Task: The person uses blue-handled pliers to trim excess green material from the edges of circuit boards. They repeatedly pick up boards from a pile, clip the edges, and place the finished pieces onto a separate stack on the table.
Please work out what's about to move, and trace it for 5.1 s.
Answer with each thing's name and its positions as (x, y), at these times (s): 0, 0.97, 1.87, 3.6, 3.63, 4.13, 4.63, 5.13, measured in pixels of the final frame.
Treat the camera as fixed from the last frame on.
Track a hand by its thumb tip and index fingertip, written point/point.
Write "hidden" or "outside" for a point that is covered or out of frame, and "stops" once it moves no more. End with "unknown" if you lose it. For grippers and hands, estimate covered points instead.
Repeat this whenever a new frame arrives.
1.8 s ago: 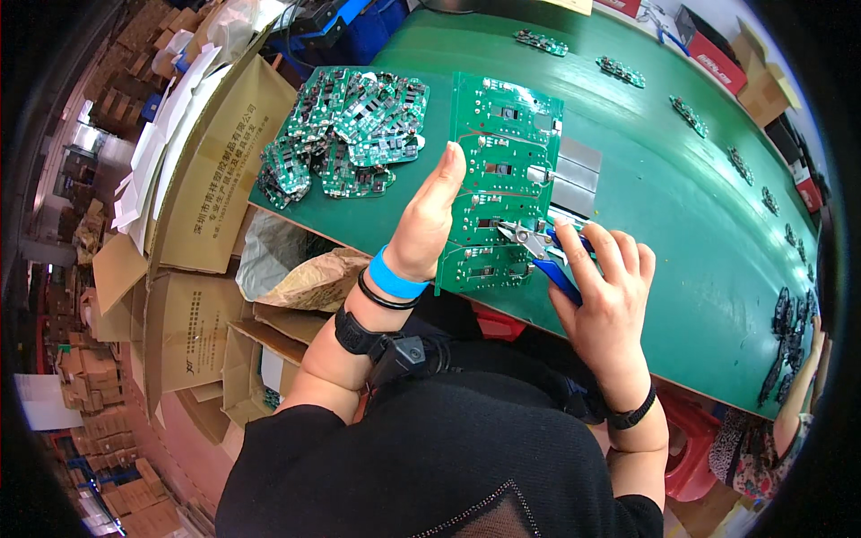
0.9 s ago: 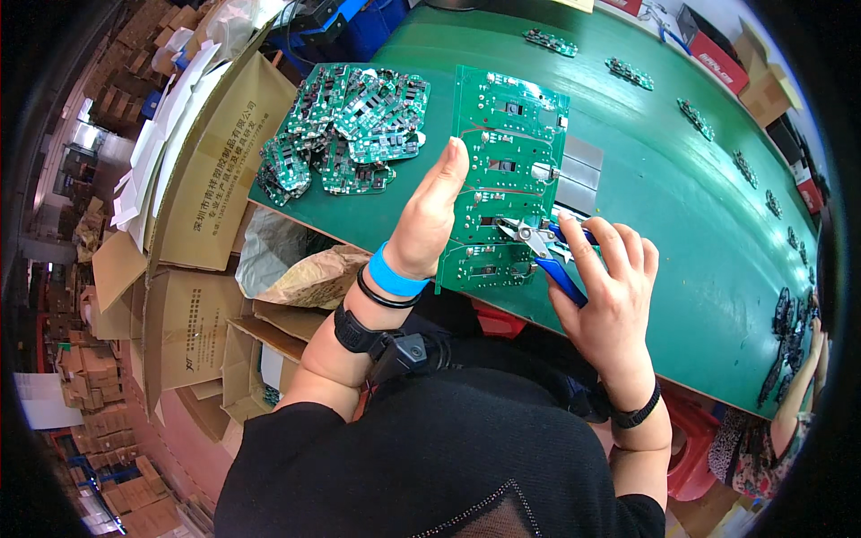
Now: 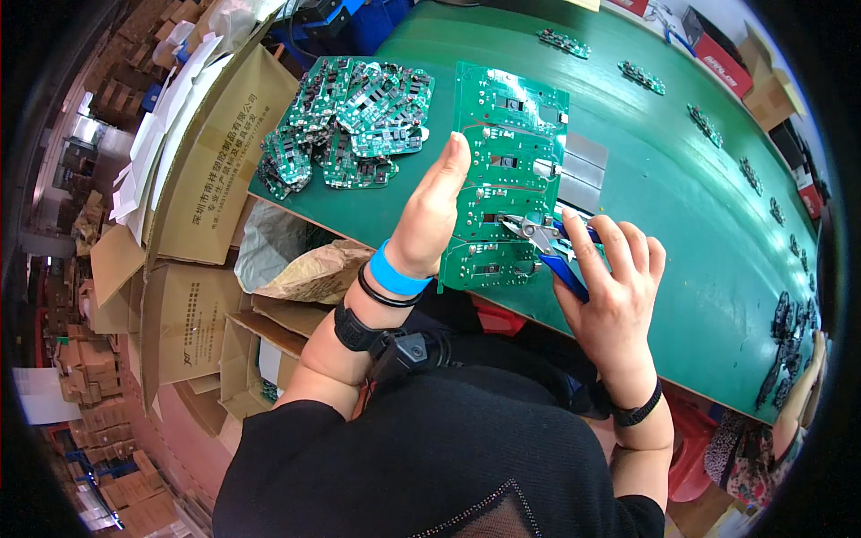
blue-handled pliers: (549, 243) (583, 224) (536, 254) (536, 250) (536, 250) (533, 247) stops
green circuit board panel: (502, 188) (496, 207) hidden (491, 153) (491, 153) (487, 153) stops
right hand: (564, 274)/(570, 216) (588, 247)/(603, 198) (558, 289)/(558, 227) (554, 283)/(555, 222) stops

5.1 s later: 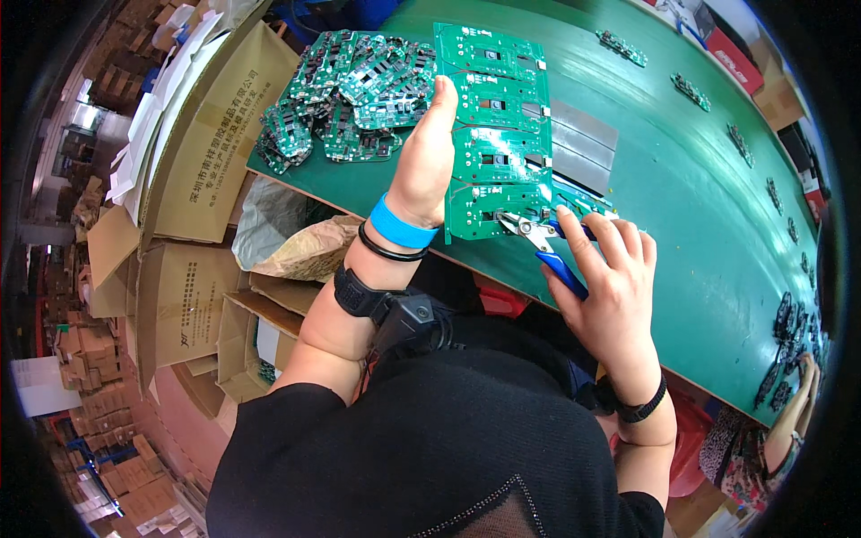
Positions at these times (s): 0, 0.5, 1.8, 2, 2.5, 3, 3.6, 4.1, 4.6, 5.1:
blue-handled pliers: (542, 237) (543, 238) (606, 227) (617, 270) (588, 246) stops
green circuit board panel: (495, 132) (491, 131) (500, 156) (492, 137) (542, 196) (546, 63) (555, 83) (560, 108) (552, 89) (554, 107)
left hand: (444, 76)/(514, 83) (434, 77)/(506, 81) (444, 98)/(516, 107) (441, 86)/(507, 95) (489, 113)/(566, 135) (555, 59)/(571, 42) (554, 67)/(579, 53) (547, 83)/(588, 78) (554, 80)/(572, 61) (554, 96)/(576, 83)
right hand: (559, 271)/(565, 212) (557, 270)/(564, 216) (611, 259)/(633, 208) (625, 298)/(638, 251) (582, 192)/(578, 165) (584, 196)/(591, 195) (612, 159)/(617, 159) (616, 126)/(617, 122) (555, 202)/(560, 201) (564, 195)/(560, 186)

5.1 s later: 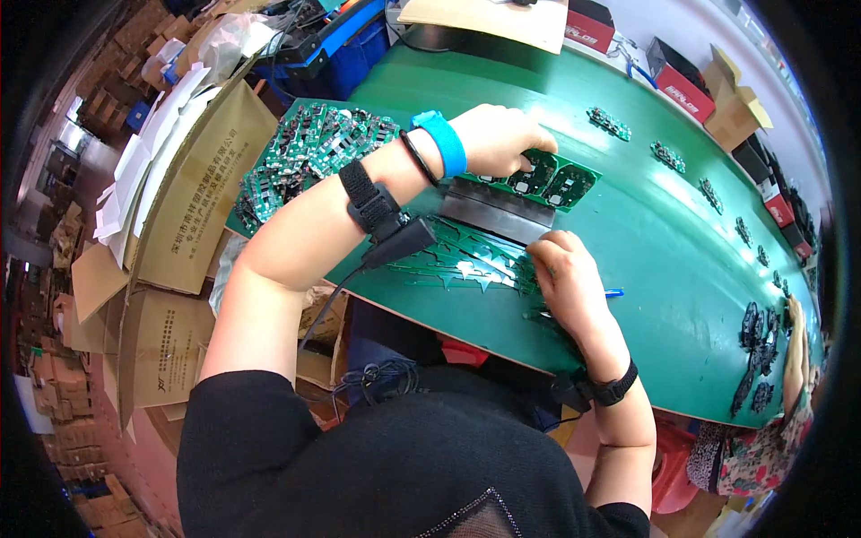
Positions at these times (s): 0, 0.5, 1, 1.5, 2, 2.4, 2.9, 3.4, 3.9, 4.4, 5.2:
green circuit board panel: (527, 178) (527, 168) (521, 170) (508, 178) (506, 201) (498, 171) (492, 170) (494, 173) hidden hidden hidden
small green circuit board: hidden hidden hidden hidden hidden hidden hidden hidden (483, 156) (540, 95) (507, 84)
small green circuit board: hidden hidden hidden hidden hidden hidden hidden hidden (452, 151) (513, 110) hidden
pair of small green circuit boards: hidden hidden hidden hidden hidden hidden hidden hidden (534, 179) (579, 215) (576, 250)
left hand: (528, 167)/(549, 153) (551, 160)/(551, 139) (551, 143)/(541, 147) (537, 138)/(525, 148) (542, 149)/(535, 169) (492, 179)/(499, 160) (500, 160)/(497, 154) (498, 163)/(494, 158) (501, 133)/(493, 130) (535, 77)/(526, 79) (490, 51)/(493, 62)
right hand: (536, 261)/(532, 253) (540, 269)/(531, 252) (587, 214)/(584, 216) (578, 271)/(579, 260) (547, 225)/(540, 205) (528, 173)/(532, 165) (530, 166)/(536, 158) (532, 167)/(539, 158) (527, 147)/(534, 143) (582, 198)/(590, 179) (583, 228)/(588, 214)

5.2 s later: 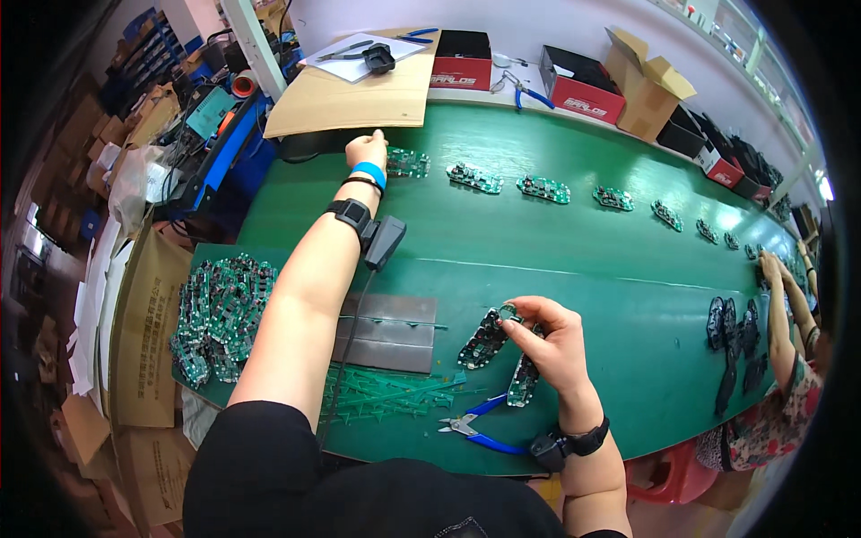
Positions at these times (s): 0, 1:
left hand: (380, 130)/(387, 141) (348, 149)/(343, 146)
right hand: (506, 325)/(510, 305) (525, 296)/(519, 290)

